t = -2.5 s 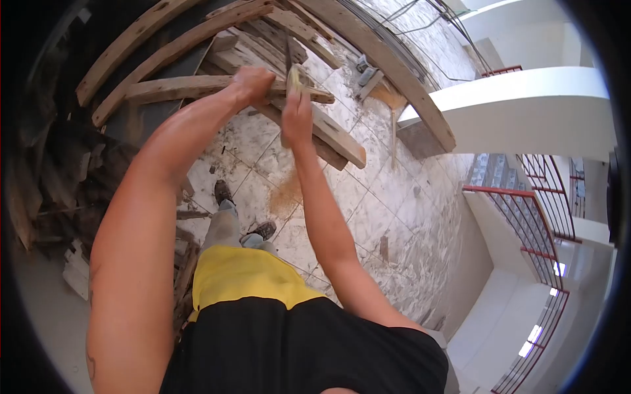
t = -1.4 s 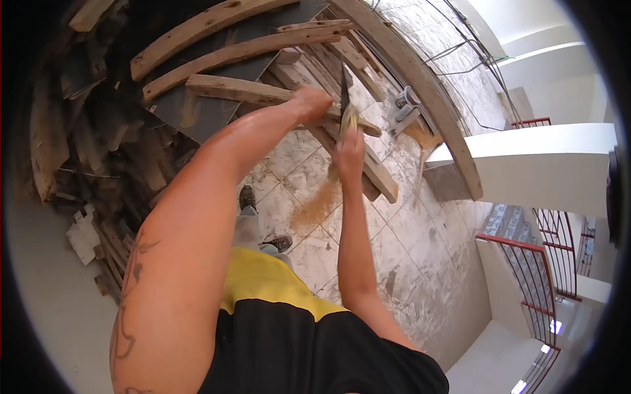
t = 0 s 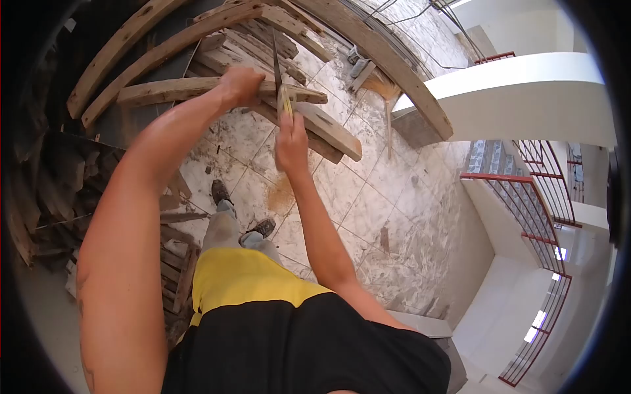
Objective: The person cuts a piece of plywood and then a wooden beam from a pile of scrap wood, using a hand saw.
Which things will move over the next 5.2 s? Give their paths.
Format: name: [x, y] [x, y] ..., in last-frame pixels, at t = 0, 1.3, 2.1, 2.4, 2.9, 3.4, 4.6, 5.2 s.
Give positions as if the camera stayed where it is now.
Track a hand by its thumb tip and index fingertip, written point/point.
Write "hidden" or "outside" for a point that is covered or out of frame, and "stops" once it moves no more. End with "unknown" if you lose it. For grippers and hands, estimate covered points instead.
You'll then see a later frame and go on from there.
hand saw with yellow handle: [282, 91] [282, 129] [281, 122] [284, 130] [280, 97] [282, 76] [274, 118] [282, 141]
short weathered wooden beam: [219, 88] [218, 83] [216, 74] [217, 74] [216, 74] [217, 74] [214, 72] [216, 87]
right hand: [288, 116]/[283, 120] [282, 154]/[279, 160] [286, 149]/[284, 157] [292, 156]/[284, 158] [285, 137]/[278, 142] [287, 106]/[279, 110] [276, 138]/[273, 144] [286, 162]/[280, 170]

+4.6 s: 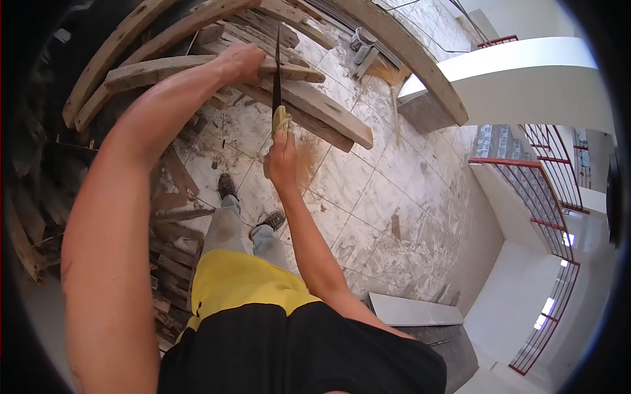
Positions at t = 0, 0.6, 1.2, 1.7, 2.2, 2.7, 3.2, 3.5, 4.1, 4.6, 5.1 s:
hand saw with yellow handle: [279, 108] [289, 131] [292, 118] [302, 127] [293, 88] [291, 87] [302, 130] [303, 119] [282, 54] [279, 46] [288, 78]
short weathered wooden beam: [213, 65] [216, 80] [213, 76] [222, 74] [225, 72] [213, 69] stops
left hand: [255, 81]/[251, 66] [248, 89]/[261, 62] [277, 60]/[258, 61] [276, 59]/[262, 58] [277, 58]/[259, 60] [255, 85]/[261, 55] [255, 81]/[255, 59] stops
right hand: [283, 128]/[279, 135] [294, 153]/[289, 162] [301, 146]/[292, 154] [310, 142]/[308, 141] [297, 117]/[298, 121] [295, 109]/[296, 117] [314, 156]/[311, 163] [312, 139]/[308, 145] [291, 78]/[289, 81] [292, 72]/[288, 80] [301, 100]/[296, 105]

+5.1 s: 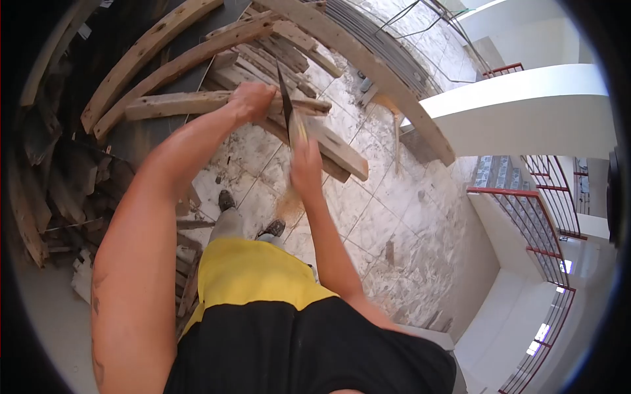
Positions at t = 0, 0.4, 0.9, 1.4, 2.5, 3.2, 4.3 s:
hand saw with yellow handle: [292, 116] [291, 105] [295, 145] [302, 171] [290, 101] [342, 188] [321, 140]
short weathered wooden beam: [227, 100] [227, 101] [227, 101] [226, 101] [228, 100] [239, 96] [213, 101]
right hand: [302, 138]/[298, 141] [299, 127]/[295, 133] [304, 159]/[304, 152] [309, 171]/[304, 170] [295, 127]/[297, 131] [337, 211]/[334, 210] [323, 160]/[323, 157]

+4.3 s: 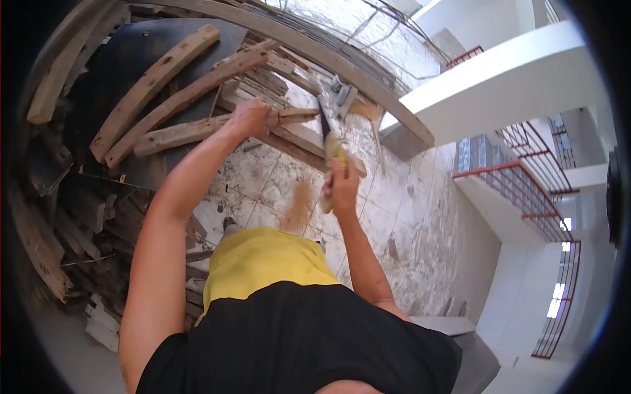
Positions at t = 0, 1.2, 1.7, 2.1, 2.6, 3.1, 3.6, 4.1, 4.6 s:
hand saw with yellow handle: [330, 143] [320, 169] [312, 143] [307, 129] [321, 158] [328, 169] [322, 157] [313, 132] [341, 162]
short weathered wooden beam: [227, 124] [241, 123] [243, 123] [248, 123] [252, 121] [256, 120] [255, 120] [254, 120] [229, 126]
left hand: [264, 132]/[265, 112] [277, 134]/[271, 114] [279, 132]/[273, 113] [278, 131]/[275, 113] [280, 130]/[276, 112] [280, 131]/[274, 114] [280, 129]/[276, 112] [281, 131]/[277, 113] [282, 131]/[280, 108]
right hand: [335, 157]/[333, 156] [329, 189]/[323, 186] [325, 155]/[318, 158] [317, 148]/[314, 152] [328, 170]/[326, 174] [332, 180]/[331, 182] [328, 176]/[326, 175] [319, 151]/[318, 153] [348, 178]/[344, 185]

